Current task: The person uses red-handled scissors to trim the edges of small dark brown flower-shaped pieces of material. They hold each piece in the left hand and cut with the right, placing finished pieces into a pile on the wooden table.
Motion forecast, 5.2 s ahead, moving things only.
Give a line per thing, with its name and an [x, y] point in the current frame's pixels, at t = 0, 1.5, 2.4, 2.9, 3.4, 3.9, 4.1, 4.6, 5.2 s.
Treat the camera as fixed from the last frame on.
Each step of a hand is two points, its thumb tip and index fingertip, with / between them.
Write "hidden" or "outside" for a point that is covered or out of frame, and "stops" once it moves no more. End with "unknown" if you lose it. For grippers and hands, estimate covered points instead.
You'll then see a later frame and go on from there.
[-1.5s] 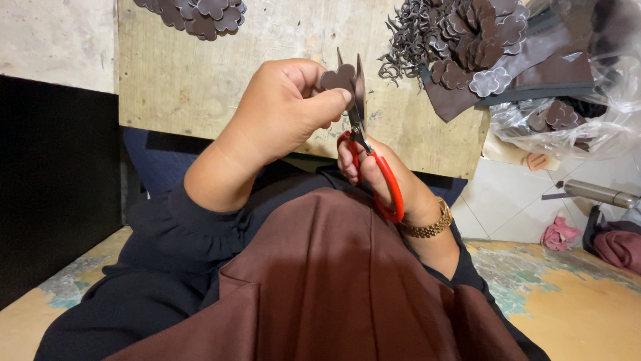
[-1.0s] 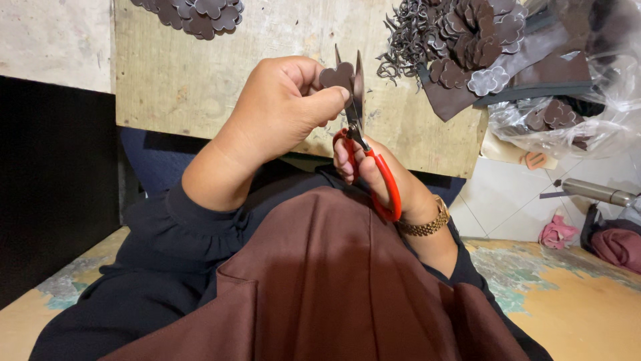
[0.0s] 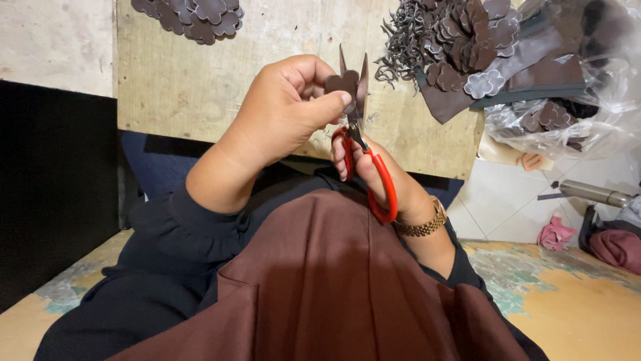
red-handled scissors: [356, 132] [354, 119] [363, 115] [359, 113] [357, 113] [350, 117] [347, 119] [348, 114] [352, 120]
dark brown flower-shaped piece: [343, 87] [339, 74] [356, 79] [351, 76] [344, 75] [330, 80] [325, 82] [324, 79] [331, 89]
left hand: [344, 97]/[341, 96] [337, 76]/[336, 77] [351, 79]/[347, 90] [348, 80]/[344, 83] [342, 77]/[340, 75] [326, 70]/[332, 80] [322, 74]/[326, 84] [327, 76]/[329, 81] [331, 82]/[334, 86]
right hand: [368, 158]/[336, 154] [367, 149]/[326, 126] [376, 144]/[335, 144] [365, 131]/[339, 146] [366, 133]/[347, 147] [360, 142]/[339, 150] [356, 143]/[337, 154] [348, 133]/[342, 151] [359, 143]/[341, 152]

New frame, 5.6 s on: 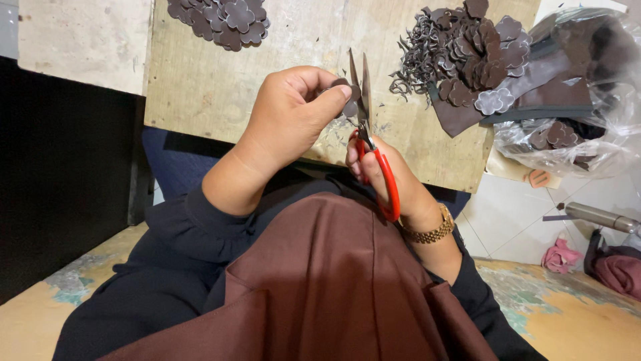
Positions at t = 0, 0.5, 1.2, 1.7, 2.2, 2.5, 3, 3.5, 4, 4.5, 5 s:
red-handled scissors: [364, 131] [362, 132] [358, 136] [368, 125] [378, 129] [391, 124] [426, 119] [462, 132] [476, 131] stops
left hand: [345, 91]/[347, 98] [343, 91]/[345, 98] [343, 98]/[343, 104] [340, 92]/[341, 99] outside [292, 10]/outside [345, 97]/outside [439, 120]/[434, 37] [530, 68]/[534, 28] [530, 70]/[553, 38] [524, 56]/[539, 41]
right hand: [370, 155]/[348, 158] [368, 153]/[353, 165] [366, 159]/[346, 165] [368, 140]/[357, 156] [364, 135]/[362, 145] [371, 128]/[369, 137] [424, 111]/[398, 129] [457, 115]/[430, 128] [474, 102]/[443, 117] [469, 96]/[442, 114] [465, 97]/[440, 115]

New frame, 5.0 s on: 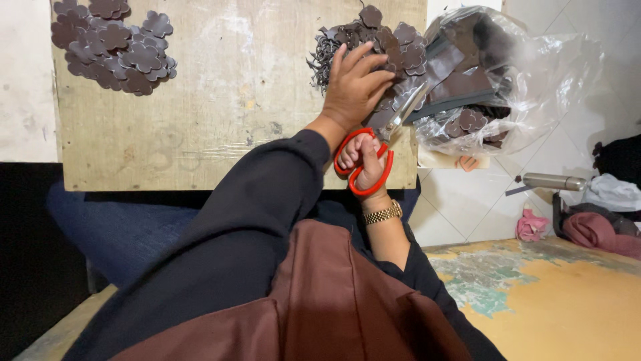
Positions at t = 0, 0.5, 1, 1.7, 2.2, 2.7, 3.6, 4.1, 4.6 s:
red-handled scissors: [386, 133] [382, 135] [381, 132] [381, 131] [382, 132] [381, 131] [380, 132] [350, 83] [351, 88]
dark brown flower-shaped piece: hidden [309, 71] [288, 97] [280, 93] [314, 106] [318, 107] [300, 100] [293, 95] [292, 95]
left hand: [411, 65]/[417, 50] [293, 70]/[296, 38] [276, 88]/[294, 89] [256, 82]/[312, 43] [304, 98]/[314, 57] [286, 98]/[297, 45] [294, 93]/[291, 44] [281, 95]/[262, 32] [283, 104]/[283, 64]
right hand: [370, 109]/[355, 128] [367, 117]/[354, 133] [365, 117]/[353, 133] [365, 116]/[354, 134] [366, 119]/[355, 134] [366, 119]/[355, 134] [361, 116]/[355, 135] [296, 107]/[312, 115] [298, 106]/[314, 109]

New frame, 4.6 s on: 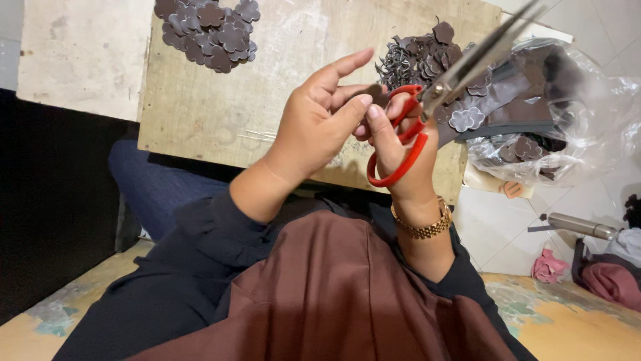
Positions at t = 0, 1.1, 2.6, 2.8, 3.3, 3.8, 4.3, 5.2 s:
red-handled scissors: [431, 100] [377, 141] [369, 141] [370, 141] [370, 142] [365, 144] stops
dark brown flower-shaped piece: [374, 97] [366, 87] [361, 92] [361, 91] [359, 91] [355, 98] [356, 101] [355, 110]
left hand: [364, 104]/[372, 67] [358, 92]/[355, 87] [358, 98]/[351, 93] [357, 96]/[351, 92] [355, 96]/[348, 91] [352, 103]/[345, 98] [352, 106]/[346, 100] [354, 113]/[350, 110]
right hand: [375, 109]/[388, 114] [355, 171]/[348, 153] [375, 163]/[350, 166] [376, 155]/[357, 168] [380, 162]/[359, 171] [374, 166]/[355, 173] [371, 164]/[351, 174] [377, 170]/[344, 170]

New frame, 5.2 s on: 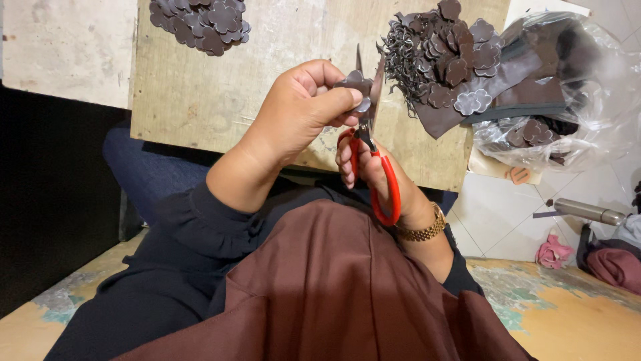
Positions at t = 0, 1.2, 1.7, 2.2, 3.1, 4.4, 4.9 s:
dark brown flower-shaped piece: [355, 92] [360, 100] [355, 94] [350, 92] [340, 95] [340, 87] [336, 89]
left hand: [354, 95]/[350, 92] [360, 100]/[357, 100] [355, 92]/[357, 92] [350, 89]/[353, 90] [347, 93]/[346, 94] [345, 92]/[338, 77] [339, 93]/[335, 78]
right hand: [378, 156]/[344, 157] [380, 148]/[355, 158] [375, 148]/[354, 157] [374, 149]/[356, 160] [367, 157]/[348, 165] stops

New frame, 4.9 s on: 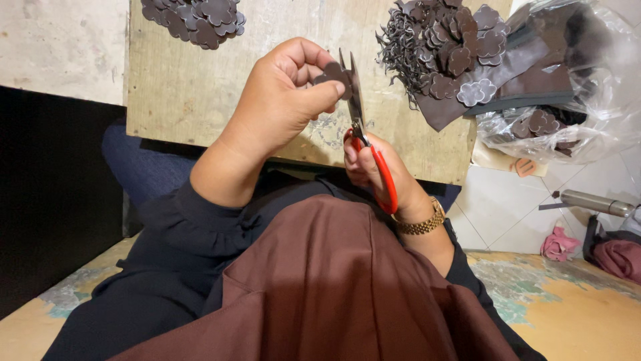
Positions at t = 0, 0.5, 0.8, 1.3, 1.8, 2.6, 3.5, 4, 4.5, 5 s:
dark brown flower-shaped piece: [335, 80] [332, 87] [336, 92] [353, 104] [353, 100] [352, 99] [352, 102] [350, 99] [346, 89] [336, 81]
left hand: [338, 85]/[333, 69] [340, 91]/[330, 73] [342, 95]/[335, 78] [352, 101]/[348, 97] [353, 96]/[351, 90] [353, 98]/[352, 94] [352, 91]/[353, 87] [351, 88]/[351, 86] [347, 91]/[348, 75] [339, 89]/[342, 81]
right hand: [365, 151]/[352, 161] [367, 151]/[350, 161] [366, 155]/[346, 162] [379, 156]/[337, 139] [375, 148]/[336, 147] [371, 150]/[339, 145] [369, 150]/[342, 146] [366, 146]/[350, 156] [373, 141]/[348, 154] [363, 152]/[339, 149]

